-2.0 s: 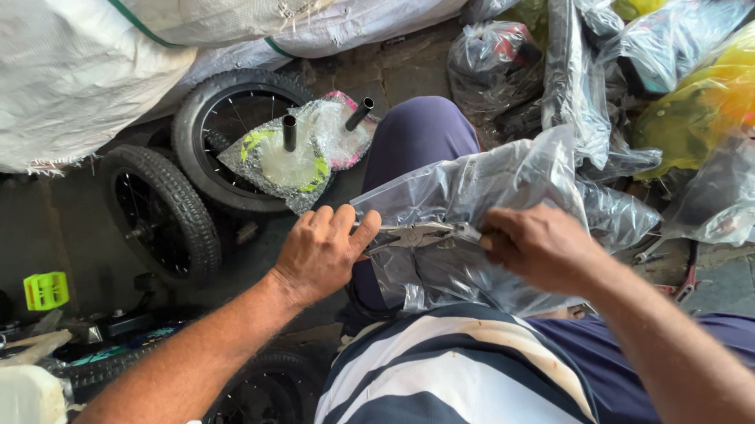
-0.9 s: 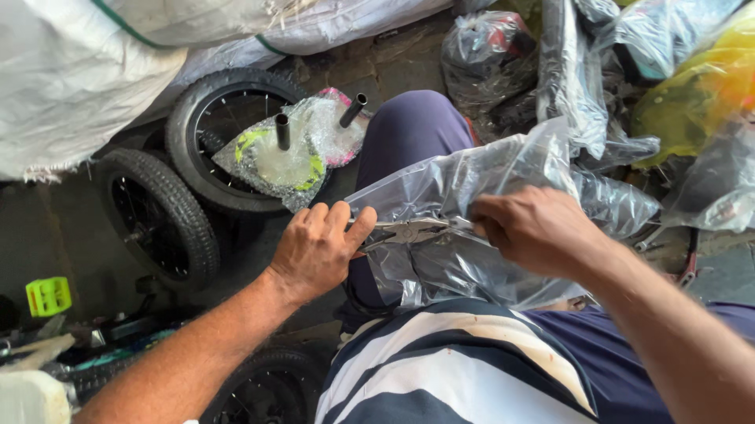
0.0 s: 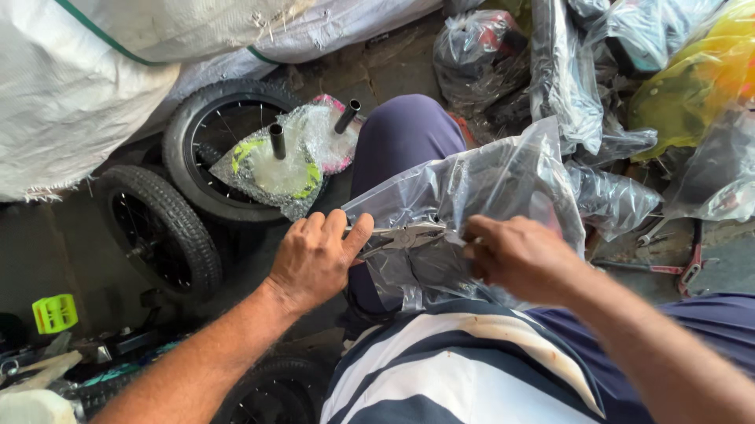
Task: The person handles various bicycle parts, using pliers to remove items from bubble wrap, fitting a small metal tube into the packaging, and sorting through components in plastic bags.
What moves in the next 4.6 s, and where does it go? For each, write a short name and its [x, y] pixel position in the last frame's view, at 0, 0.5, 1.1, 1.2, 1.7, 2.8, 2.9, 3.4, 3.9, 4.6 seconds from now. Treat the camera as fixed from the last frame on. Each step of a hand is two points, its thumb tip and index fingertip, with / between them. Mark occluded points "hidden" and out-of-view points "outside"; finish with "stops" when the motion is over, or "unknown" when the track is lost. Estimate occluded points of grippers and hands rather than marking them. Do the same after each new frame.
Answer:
small steel spanner: [458, 239] [456, 216] [457, 226] [448, 219] [445, 220] [453, 223] hidden hidden hidden [454, 230]
right hand: [465, 236]/[472, 236] [454, 207]/[461, 212] [462, 215]/[471, 219] [464, 206]/[476, 218] [454, 207]/[467, 217] [458, 214]/[471, 219] [458, 230]/[469, 237] [457, 231]/[468, 235] [458, 229]/[465, 234] [466, 221]/[477, 231]

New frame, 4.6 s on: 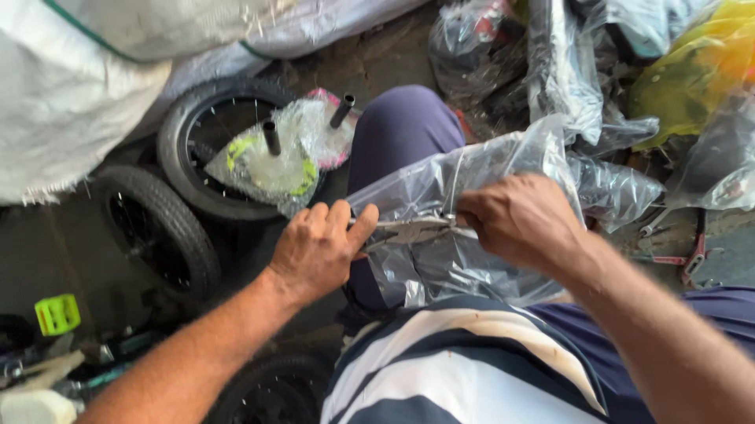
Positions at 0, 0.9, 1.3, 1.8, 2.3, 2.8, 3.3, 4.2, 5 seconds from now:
metal pliers: [399, 232] [396, 227] [398, 227] [400, 227] [400, 222] [402, 221] [402, 225] [364, 206] [420, 183]
small steel spanner: [454, 219] [454, 214] [458, 222] [456, 226] [460, 221] [461, 219] [457, 213] [540, 96] [473, 214]
black bicycle backrest carrier in clear plastic bag: [470, 212] [462, 208] [465, 210] [470, 205] [470, 201] [473, 201] [467, 205] [441, 142] [438, 142]
left hand: [359, 239]/[369, 201] [357, 239]/[369, 196] [357, 237]/[369, 197] [357, 231]/[370, 195] [358, 232]/[371, 195] [361, 236]/[373, 195] [360, 233]/[372, 194] [346, 232]/[348, 199] [441, 229]/[417, 185]
right hand: [466, 210]/[478, 220] [460, 202]/[469, 208] [460, 217]/[471, 226] [459, 219]/[470, 224] [462, 219]/[468, 221] [463, 216]/[470, 215] [461, 207]/[469, 214] [510, 103]/[530, 123] [469, 225]/[452, 211]

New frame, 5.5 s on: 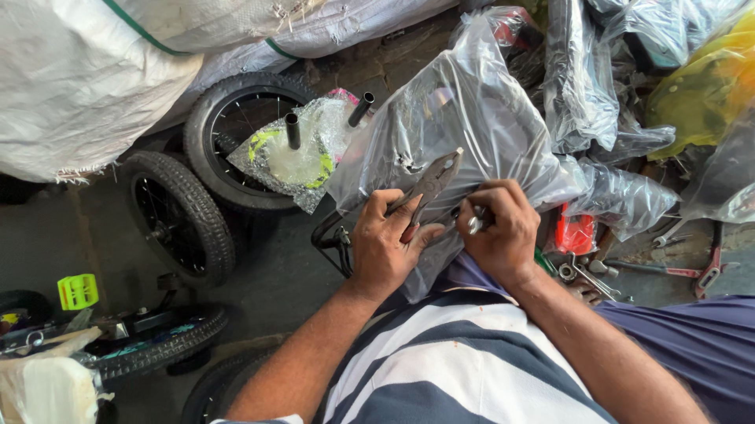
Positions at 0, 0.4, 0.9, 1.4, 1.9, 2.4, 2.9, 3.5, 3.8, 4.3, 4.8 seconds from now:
metal pliers: [427, 190] [424, 177] [397, 219] [387, 236] [390, 231] [388, 233] [399, 229] stops
small steel spanner: [475, 220] [477, 243] [446, 222] [464, 227] [463, 229] [456, 233] [477, 228] [460, 228] [464, 223] [467, 215] [460, 217]
black bicycle backrest carrier in clear plastic bag: [446, 153] [444, 157] [431, 141] [431, 151] [433, 149] [433, 143] [444, 146] [441, 143] [439, 140] [437, 144] [439, 146]
left hand: [443, 230]/[422, 188] [430, 232]/[419, 182] [363, 255]/[369, 234] [349, 251]/[360, 228] [357, 248]/[355, 240] [341, 236]/[353, 213] [366, 234]/[366, 214] [370, 239]/[365, 214] stops
right hand: [464, 204]/[471, 200] [465, 236]/[454, 219] [428, 224]/[430, 192] [447, 231]/[438, 203] [436, 236]/[431, 209] [432, 231]/[431, 209] [499, 237]/[481, 219] [466, 237]/[460, 227] [477, 230]/[470, 223] [476, 216]/[469, 207] [472, 216]/[467, 211]

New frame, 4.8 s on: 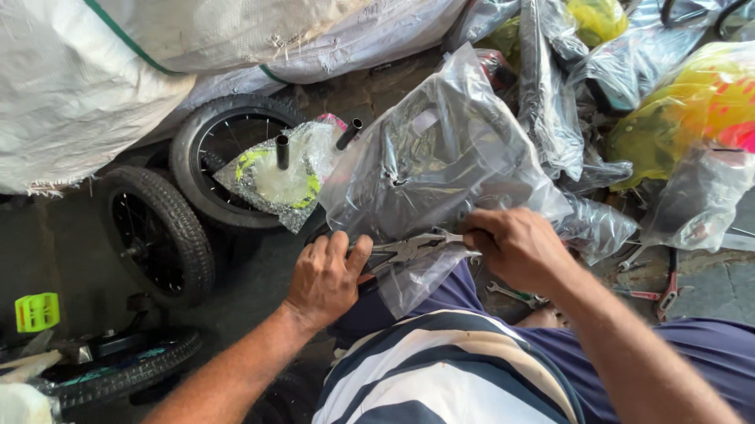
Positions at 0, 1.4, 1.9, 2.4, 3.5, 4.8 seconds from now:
small steel spanner: [459, 238] [461, 234] [459, 232] [465, 230] [463, 237] [470, 257]
right hand: [470, 237]/[465, 232] [470, 233]/[469, 230] [470, 233]/[468, 228] [473, 226]/[474, 224] [471, 234]/[469, 230] [471, 260]/[472, 255]

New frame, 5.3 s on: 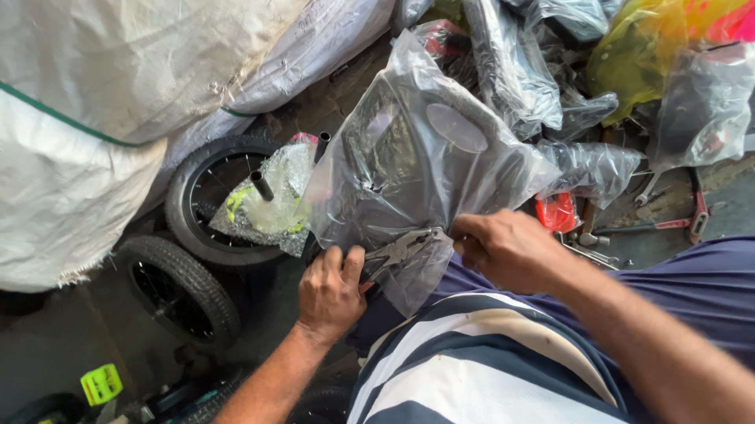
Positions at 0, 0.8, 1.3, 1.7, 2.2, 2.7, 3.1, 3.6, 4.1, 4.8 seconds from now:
small steel spanner: [451, 240] [451, 247] [456, 259] [445, 229] [448, 235] [442, 229] [447, 230] [444, 221] [441, 219] [446, 231]
right hand: [453, 242]/[453, 237] [450, 247]/[451, 246] [453, 255]/[452, 248] [452, 229]/[445, 221] [458, 235]/[459, 233] [458, 229]/[457, 227] [459, 231]/[463, 233] [460, 225]/[460, 221] [450, 221]/[455, 226] [455, 235]/[450, 231]

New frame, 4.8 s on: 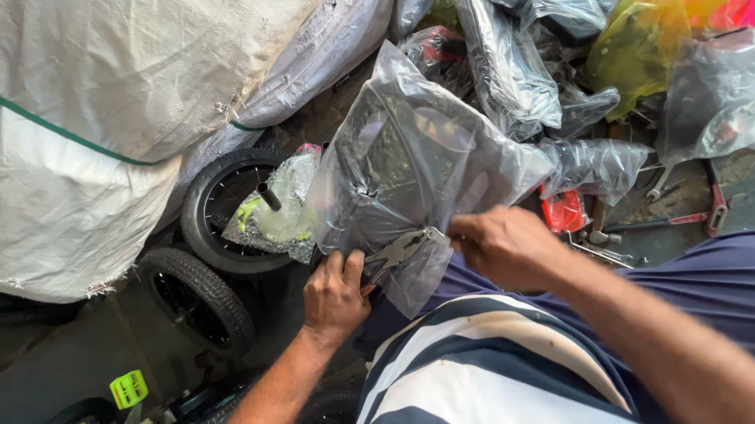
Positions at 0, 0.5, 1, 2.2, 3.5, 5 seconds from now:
metal pliers: [389, 253] [390, 258] [394, 260] hidden [405, 254] [403, 253]
right hand: [453, 243]/[449, 240] [463, 246]/[456, 239] [462, 238]/[459, 235] [445, 253]/[435, 240] [446, 254]/[455, 257] [456, 231]/[463, 232]

